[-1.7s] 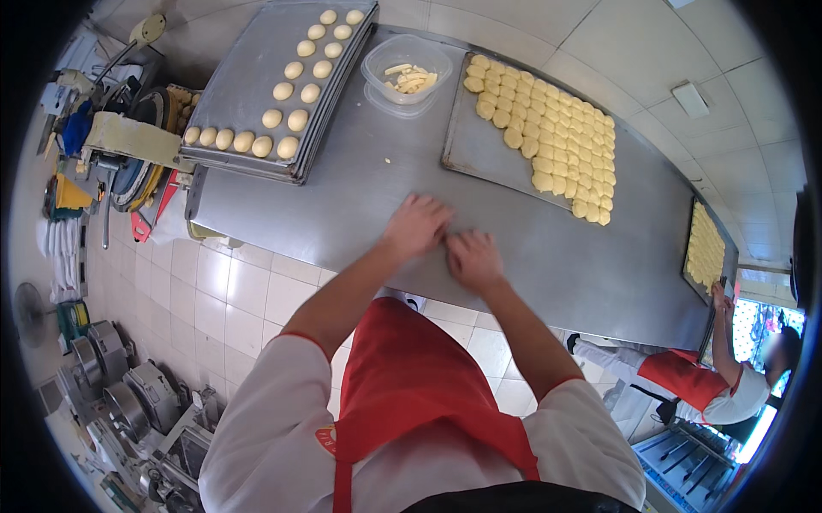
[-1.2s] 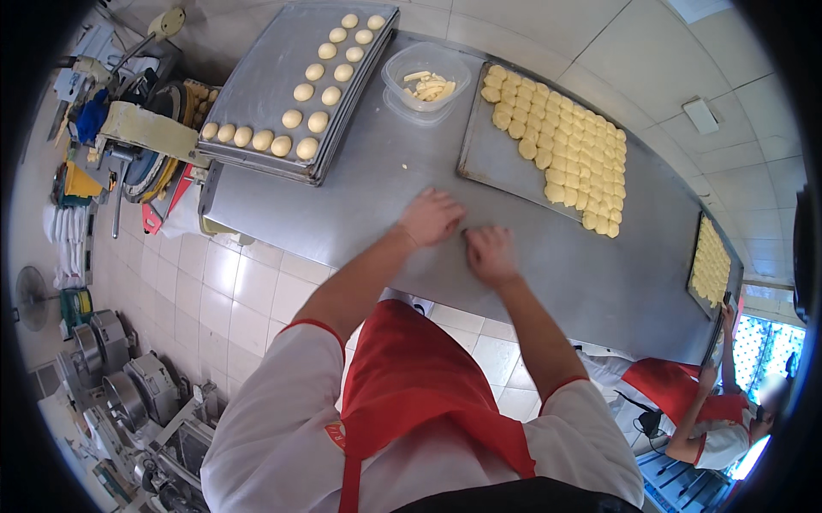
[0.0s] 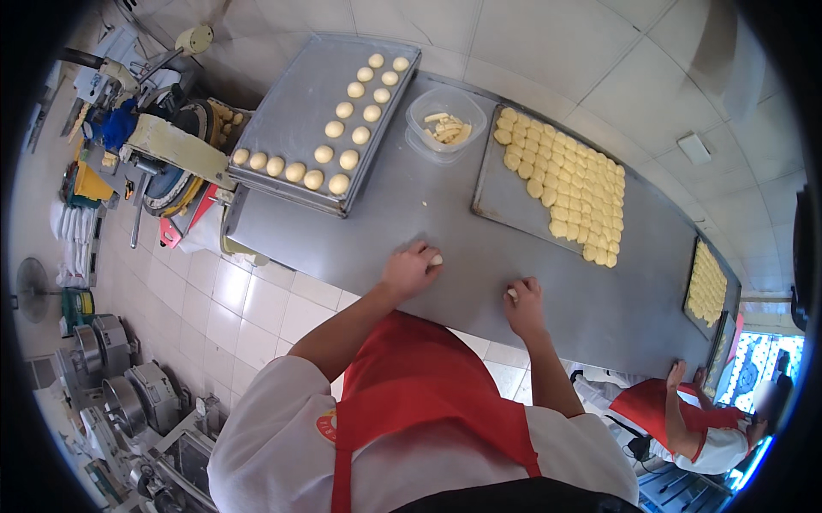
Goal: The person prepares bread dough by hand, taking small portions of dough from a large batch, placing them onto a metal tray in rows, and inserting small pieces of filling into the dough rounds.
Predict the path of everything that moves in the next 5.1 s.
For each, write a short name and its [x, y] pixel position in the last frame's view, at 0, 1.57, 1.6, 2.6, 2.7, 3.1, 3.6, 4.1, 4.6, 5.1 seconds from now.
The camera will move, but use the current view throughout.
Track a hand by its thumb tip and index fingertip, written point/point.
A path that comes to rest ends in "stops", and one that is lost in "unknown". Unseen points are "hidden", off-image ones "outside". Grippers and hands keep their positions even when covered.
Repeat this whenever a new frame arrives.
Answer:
dough ball: [435, 260] [387, 66] [386, 66] [378, 60] stops
dough ball: [512, 294] [405, 66] stops
dough ball: hidden hidden hidden [491, 161] [456, 234] hidden hidden hidden hidden hidden
dough ball: hidden hidden hidden [503, 166] [471, 238] hidden hidden hidden hidden hidden
left hand: [440, 268]/[437, 252] [384, 65]/[391, 56] [384, 65]/[390, 57] [420, 226]/[424, 206] [448, 245]/[452, 227] [443, 290]/[442, 281] [458, 273]/[466, 260] [469, 268]/[476, 258] [460, 258]/[463, 251] [452, 264]/[452, 256]
right hand: [508, 296]/[510, 283] [413, 65]/[414, 60] [411, 67]/[412, 62] [501, 166]/[500, 160] [483, 239]/[477, 226] [483, 329]/[483, 320] [495, 289]/[492, 281] [498, 272]/[495, 263] stops

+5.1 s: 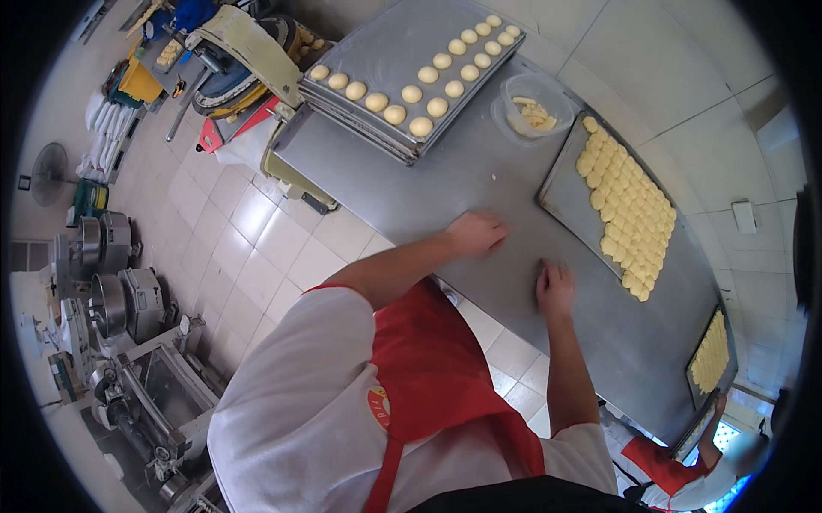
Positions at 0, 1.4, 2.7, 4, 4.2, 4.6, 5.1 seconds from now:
dough ball: hidden hidden hidden hidden hidden [480, 242] [343, 66]
dough ball: hidden hidden hidden hidden hidden [553, 299] [418, 79]
left hand: [497, 247]/[499, 238] [350, 50]/[360, 26] [500, 229]/[506, 224] [501, 239]/[511, 234] [495, 266]/[503, 263] [486, 244]/[494, 229] [347, 75]/[347, 61]
right hand: [540, 273]/[542, 263] [491, 113]/[506, 103] [551, 273]/[556, 263] [538, 278]/[541, 268] [520, 307]/[524, 299] [547, 296]/[552, 286] [418, 92]/[424, 73]

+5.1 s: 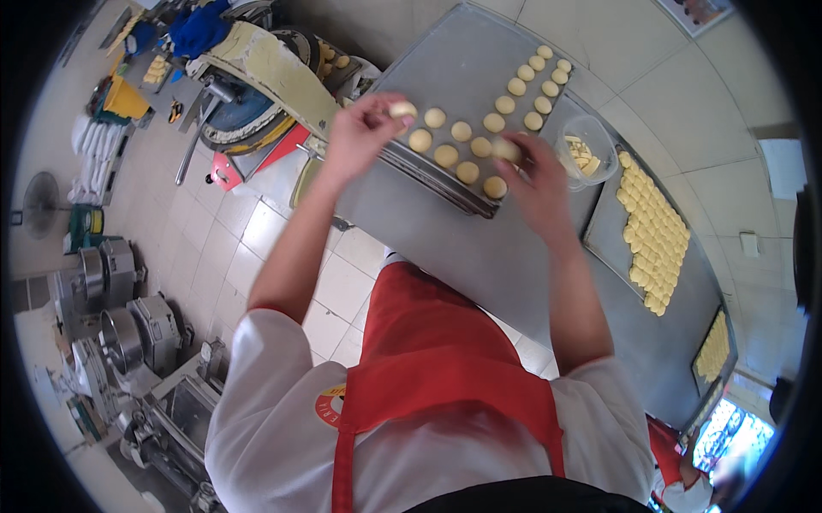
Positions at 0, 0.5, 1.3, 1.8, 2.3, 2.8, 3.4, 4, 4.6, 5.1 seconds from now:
dough ball: [402, 112] [392, 97] [384, 91] stops
dough ball: [506, 150] [414, 106] stops
dough ball: hidden hidden [630, 180] [502, 284] hidden hidden hidden hidden [457, 104] [454, 107]
dough ball: hidden hidden [629, 194] [602, 348] hidden hidden hidden hidden [531, 142] [471, 115]
left hand: [409, 124]/[404, 102] [388, 106]/[398, 89] [496, 274]/[505, 247] [497, 287]/[507, 277] [521, 284]/[530, 275] [540, 300]/[549, 292] [553, 282]/[563, 280] [546, 285]/[555, 274] [464, 117]/[464, 94] [446, 114]/[457, 104]
right hand: [501, 160]/[505, 136] [415, 120]/[413, 101] [624, 196]/[629, 186] [593, 348]/[597, 340] [579, 332]/[584, 320] [571, 332]/[575, 321] [569, 305]/[572, 294] [579, 320]/[584, 308] [529, 155]/[530, 131] [473, 130]/[470, 112]

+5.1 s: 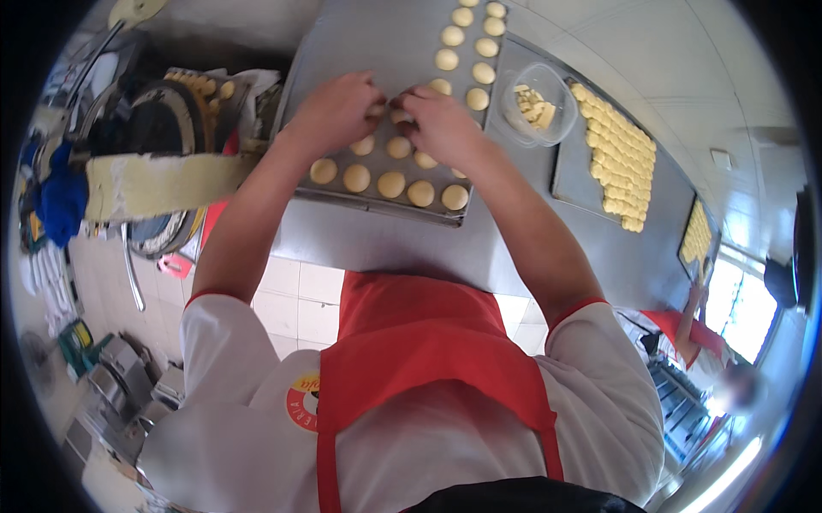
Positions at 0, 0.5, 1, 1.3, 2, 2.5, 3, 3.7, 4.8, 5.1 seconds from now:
dough ball: hidden hidden [573, 227] hidden hidden hidden hidden [541, 247] [376, 77] [376, 77]
dough ball: hidden hidden [591, 234] hidden hidden hidden hidden [588, 250] [412, 83] [412, 83]
left hand: [370, 122]/[377, 102] [364, 152]/[364, 118] [570, 228]/[570, 217] [495, 262]/[499, 251] [525, 226]/[530, 216] [518, 233]/[522, 228] [526, 256]/[528, 252] [547, 258]/[541, 239] [346, 82]/[366, 42] [384, 168]/[372, 121]
right hand: [407, 130]/[396, 110] [584, 93]/[591, 82] [594, 239]/[601, 227] [560, 286]/[568, 275] [573, 238]/[578, 229] [573, 252]/[578, 245] [559, 266]/[563, 261] [582, 253]/[584, 242] [469, 72]/[469, 54] [584, 114]/[589, 97]

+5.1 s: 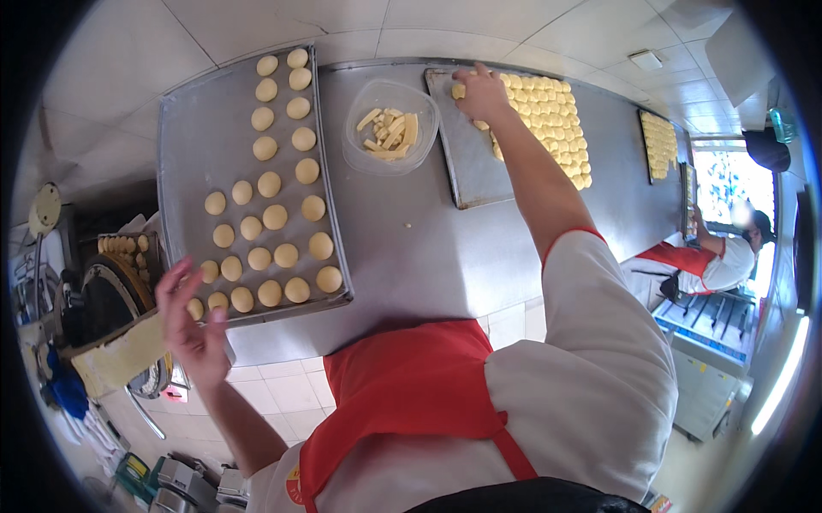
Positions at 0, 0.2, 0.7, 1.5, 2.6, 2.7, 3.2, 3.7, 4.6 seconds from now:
dough ball: [459, 91] [453, 77] [495, 250] hidden hidden hidden hidden [228, 208] [208, 173]
dough ball: hidden hidden [538, 244] hidden hidden hidden hidden [375, 183] [235, 161]
left hand: [224, 306]/[200, 271] [370, 303]/[355, 271] [493, 247]/[491, 232] [445, 274]/[444, 261] [466, 240]/[471, 226] [449, 255]/[449, 243] [469, 259]/[468, 246] [246, 219]/[223, 200] [210, 180]/[200, 150]
right hand: [464, 98]/[462, 76] [456, 74]/[456, 65] [546, 250]/[543, 238] [503, 258]/[503, 251] [499, 243]/[494, 234] [514, 238]/[509, 231] [522, 255]/[520, 247] [380, 196]/[368, 177] [254, 164]/[244, 142]

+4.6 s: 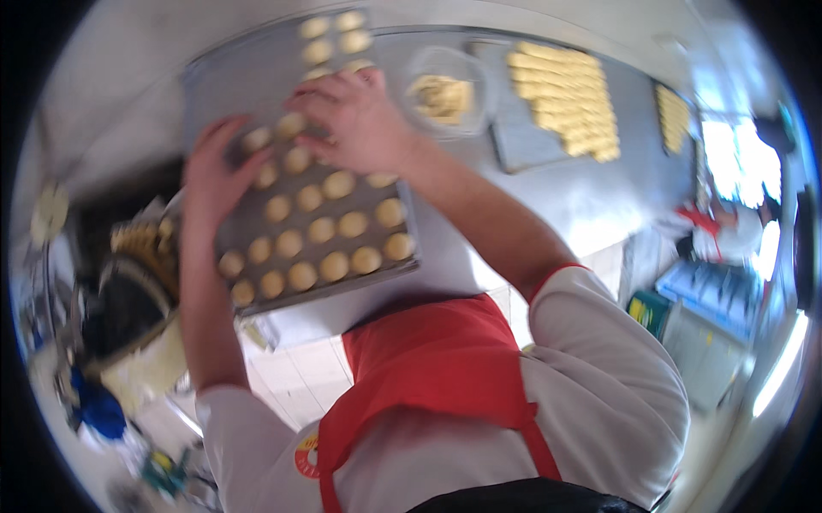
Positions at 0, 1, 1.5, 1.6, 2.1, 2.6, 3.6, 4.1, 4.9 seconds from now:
dough ball: hidden [589, 224] [475, 268] [461, 286] hidden hidden hidden [487, 223] [258, 100]
dough ball: hidden [579, 141] [562, 159] [593, 209] hidden hidden hidden [572, 206] [281, 93]
left hand: [258, 150]/[245, 117] [547, 237]/[545, 228] [475, 267]/[475, 264] [463, 279]/[464, 275] [480, 236]/[478, 233] [485, 234]/[484, 228] [517, 209]/[517, 207] [496, 230]/[482, 210] [264, 110]/[258, 86]
right hand: [317, 130]/[306, 106] [595, 221]/[590, 218] [546, 160]/[546, 148] [579, 211]/[583, 199] [561, 203]/[562, 196] [557, 220]/[558, 215] [531, 219]/[528, 213] [560, 206]/[557, 191] [295, 101]/[285, 85]

